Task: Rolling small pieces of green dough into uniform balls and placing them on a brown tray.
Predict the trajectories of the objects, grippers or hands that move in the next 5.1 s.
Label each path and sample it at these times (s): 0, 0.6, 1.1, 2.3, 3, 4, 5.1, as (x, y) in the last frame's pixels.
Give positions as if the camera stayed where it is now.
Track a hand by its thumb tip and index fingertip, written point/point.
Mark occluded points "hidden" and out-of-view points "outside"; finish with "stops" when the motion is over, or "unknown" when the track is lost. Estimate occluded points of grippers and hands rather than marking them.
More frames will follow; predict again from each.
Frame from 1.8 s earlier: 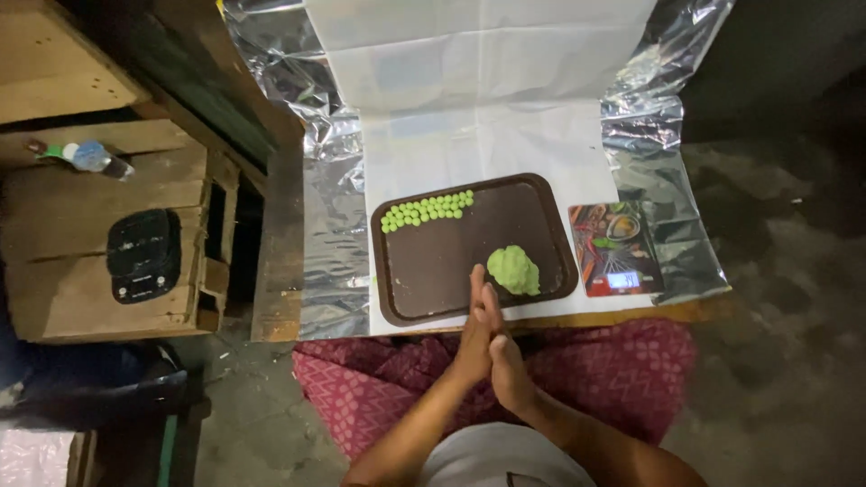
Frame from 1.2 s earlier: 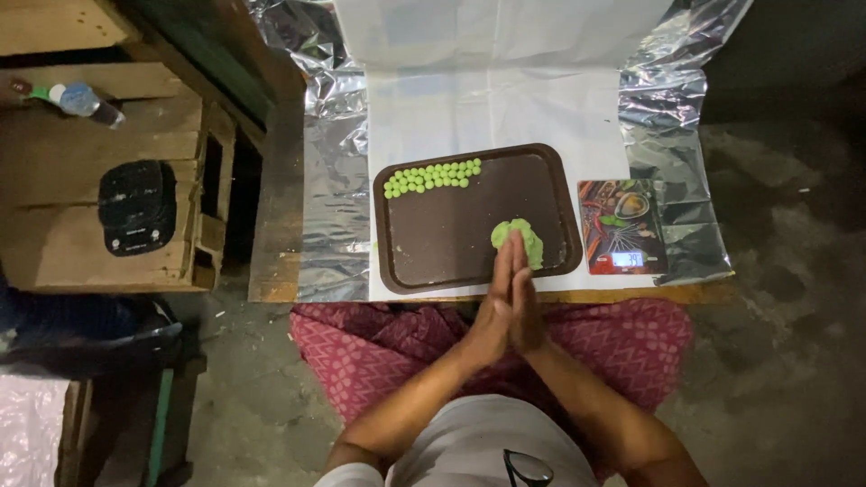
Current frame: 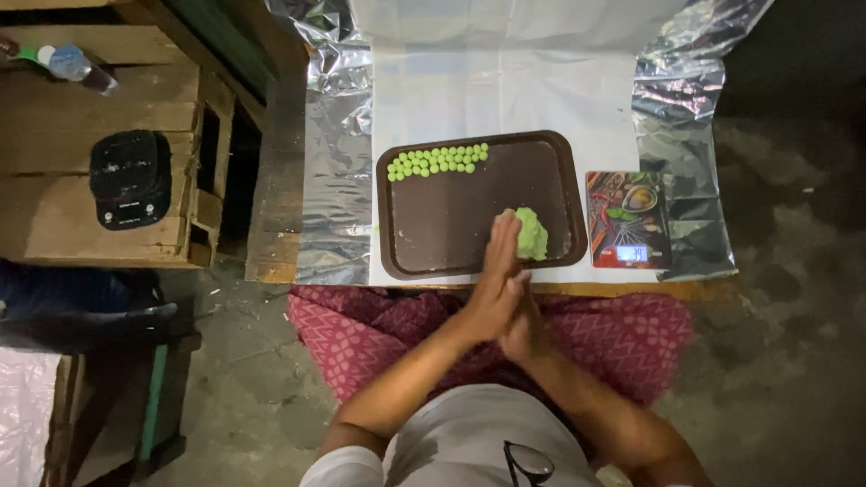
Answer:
left hand: (513, 288)/(515, 220) (530, 319)/(533, 243) (510, 304)/(513, 225) (501, 245)/(504, 223) (505, 251)/(499, 221) (464, 236)/(489, 235) (489, 282)/(486, 254)
right hand: (517, 271)/(505, 243) (561, 259)/(531, 223) (502, 301)/(519, 260) (514, 247)/(522, 214) (528, 227)/(525, 199) (476, 282)/(473, 257) (488, 285)/(480, 271)

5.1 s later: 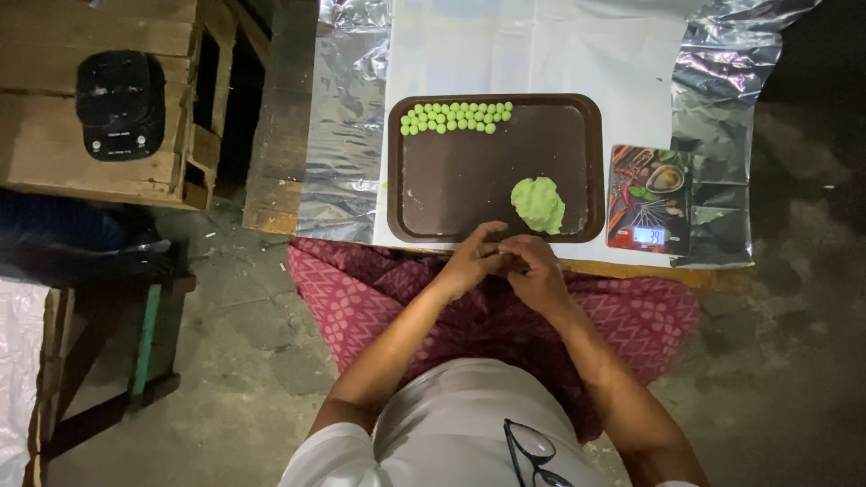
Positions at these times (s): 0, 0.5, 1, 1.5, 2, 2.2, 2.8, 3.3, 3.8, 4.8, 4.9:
small green dough ball: hidden (512, 202) (510, 126) (496, 123) stops
small green dough piece: hidden hidden hidden hidden hidden hidden hidden (555, 241) (623, 211) (627, 203) (629, 201)
left hand: (508, 257)/(507, 226) (483, 232)/(474, 210) (470, 221)/(472, 214) (470, 223)/(467, 222) (473, 224)/(474, 215) (516, 225)/(520, 204) (536, 223)/(546, 203) (531, 219)/(537, 198) (530, 218)/(535, 199) (526, 232)/(531, 205) (525, 241)/(527, 212)
right hand: (507, 260)/(500, 245) (510, 210)/(514, 195) (513, 130)/(519, 126) (532, 132)/(531, 124) (548, 228)/(558, 208) (552, 230)/(564, 210) (543, 228)/(556, 220) (551, 241)/(555, 235) (622, 213)/(627, 209) (629, 206)/(636, 204) (629, 205)/(635, 204)

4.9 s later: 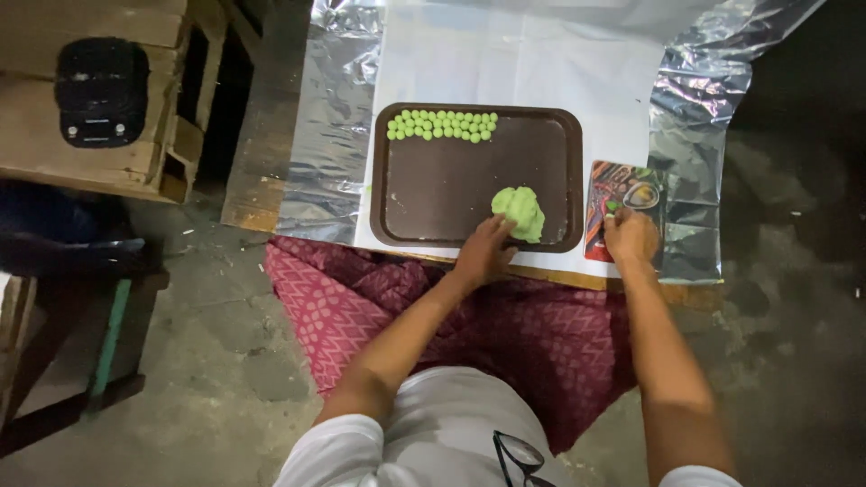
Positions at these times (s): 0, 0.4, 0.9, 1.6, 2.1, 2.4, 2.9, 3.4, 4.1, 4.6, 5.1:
small green dough piece: (610, 216) (549, 239) (496, 268) (491, 271) (538, 221) (536, 220) (549, 222) (483, 261) (474, 272) (483, 266) (484, 273)
left hand: (511, 253)/(513, 224) (496, 272)/(493, 253) (497, 270)/(496, 268) (485, 271)/(488, 274) (478, 262)/(482, 265) (475, 263)/(477, 266) (468, 256)/(473, 256) (475, 257)/(476, 254) (468, 276)/(459, 242) (480, 270)/(484, 265) (479, 278)/(485, 268)
right hand: (610, 220)/(616, 219) (554, 243)/(554, 236) (494, 276)/(498, 263) (489, 273)/(489, 263) (534, 224)/(538, 212) (534, 225)/(537, 214) (550, 224)/(549, 218) (488, 260)/(483, 257) (481, 274)/(477, 260) (490, 274)/(493, 267) (487, 275)/(488, 271)

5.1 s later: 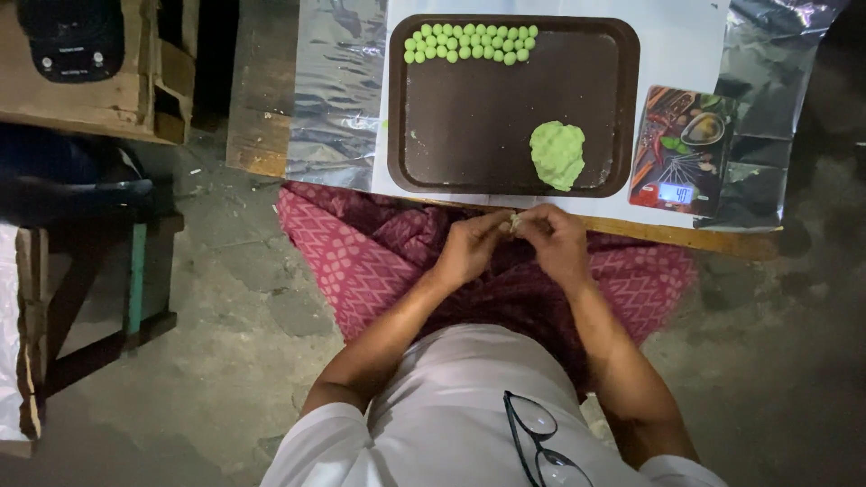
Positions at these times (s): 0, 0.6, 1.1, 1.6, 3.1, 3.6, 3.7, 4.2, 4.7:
small green dough piece: (514, 222) (519, 257) (515, 238) (513, 237) (516, 234) (514, 258) (514, 247) (516, 244) (516, 240)
left hand: (509, 228)/(515, 216) (517, 248)/(515, 257) (506, 231)/(516, 244) (501, 232)/(509, 252) (512, 238)/(523, 233) (505, 255)/(517, 262) (506, 251)/(518, 257) (505, 244)/(518, 261) (510, 250)/(523, 237)
right hand: (517, 223)/(519, 219) (519, 259)/(524, 252) (519, 236)/(522, 233) (509, 238)/(514, 217) (519, 233)/(521, 228) (513, 261)/(516, 249) (515, 250)/(518, 243) (516, 250)/(517, 240) (518, 242)/(517, 234)

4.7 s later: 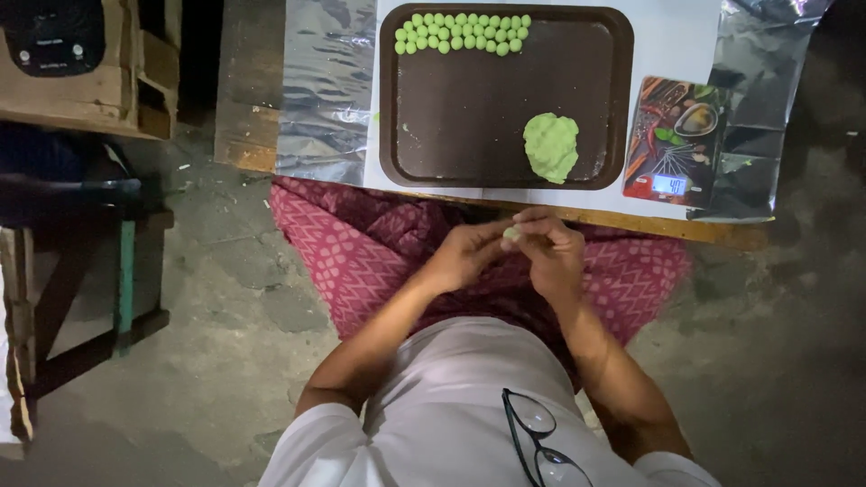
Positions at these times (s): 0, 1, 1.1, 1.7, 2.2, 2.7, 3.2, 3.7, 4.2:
left hand: (505, 245)/(519, 231) (509, 236)/(518, 230) (504, 232)/(515, 231) (504, 241)/(521, 242) (503, 244)/(509, 261) (501, 229)/(516, 238) (496, 243)/(514, 243) (501, 236)/(514, 253) (503, 224)/(520, 243)
right hand: (514, 236)/(513, 228) (519, 229)/(513, 220) (514, 232)/(514, 220) (513, 234)/(508, 227) (502, 258)/(503, 235) (514, 239)/(513, 217) (507, 242)/(504, 236) (506, 247)/(515, 242) (515, 235)/(511, 225)

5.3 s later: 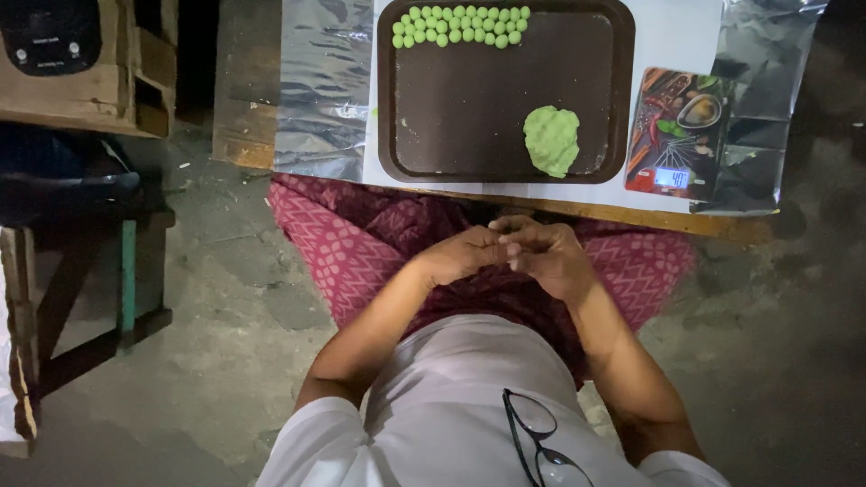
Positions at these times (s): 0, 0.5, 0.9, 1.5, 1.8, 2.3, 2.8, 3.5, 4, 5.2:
left hand: (506, 242)/(512, 261) (503, 223)/(517, 238) (510, 237)/(517, 256) (519, 231)/(534, 236) (513, 236)/(528, 208) (529, 231)/(509, 169) (538, 247)/(533, 180) (550, 284)/(565, 185) (547, 265)/(555, 184) (549, 259)/(548, 185)
right hand: (507, 252)/(501, 236) (520, 231)/(516, 215) (512, 250)/(511, 233) (508, 251)/(511, 226) (512, 248)/(527, 204) (544, 244)/(542, 160) (547, 223)/(556, 165) (556, 260)/(570, 164) (581, 226)/(558, 173) (582, 234)/(549, 188)

